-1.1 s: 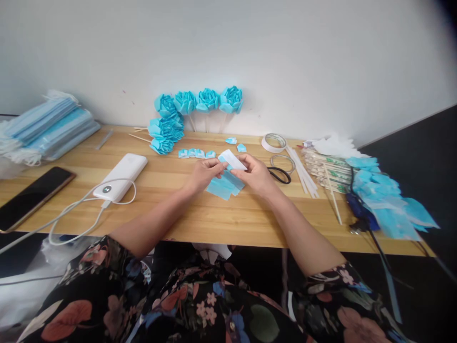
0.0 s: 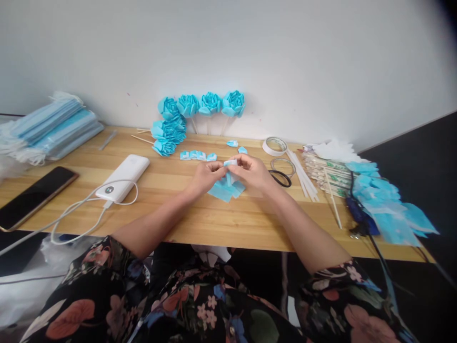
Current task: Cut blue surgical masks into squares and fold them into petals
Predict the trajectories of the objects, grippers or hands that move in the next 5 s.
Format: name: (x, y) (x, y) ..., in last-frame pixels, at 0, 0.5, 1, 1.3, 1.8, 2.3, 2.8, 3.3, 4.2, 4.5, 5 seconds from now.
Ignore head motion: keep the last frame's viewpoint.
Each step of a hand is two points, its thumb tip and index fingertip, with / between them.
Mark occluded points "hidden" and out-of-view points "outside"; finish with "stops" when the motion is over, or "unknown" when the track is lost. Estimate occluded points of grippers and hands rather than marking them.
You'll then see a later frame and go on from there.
blue and white mask fabric square: (230, 168) (227, 161) (221, 157) (221, 157) (222, 157) (224, 156) (225, 158) (226, 159) (231, 165) (231, 166) (229, 169)
left hand: (233, 167)/(223, 176) (229, 162)/(222, 172) (226, 158)/(221, 165) (226, 158)/(221, 165) (225, 159)/(222, 166) (227, 160)/(223, 168) (230, 162)/(226, 170) (228, 165)/(222, 172) (232, 166)/(225, 175) stops
right hand: (228, 167)/(228, 165) (235, 157)/(229, 148) (232, 170)/(221, 163) (231, 169)/(221, 169) (229, 166)/(227, 168) (231, 163)/(235, 165) (231, 162)/(237, 165) (229, 164)/(227, 151) (230, 163)/(231, 161) (229, 165)/(231, 164) (232, 163)/(233, 163)

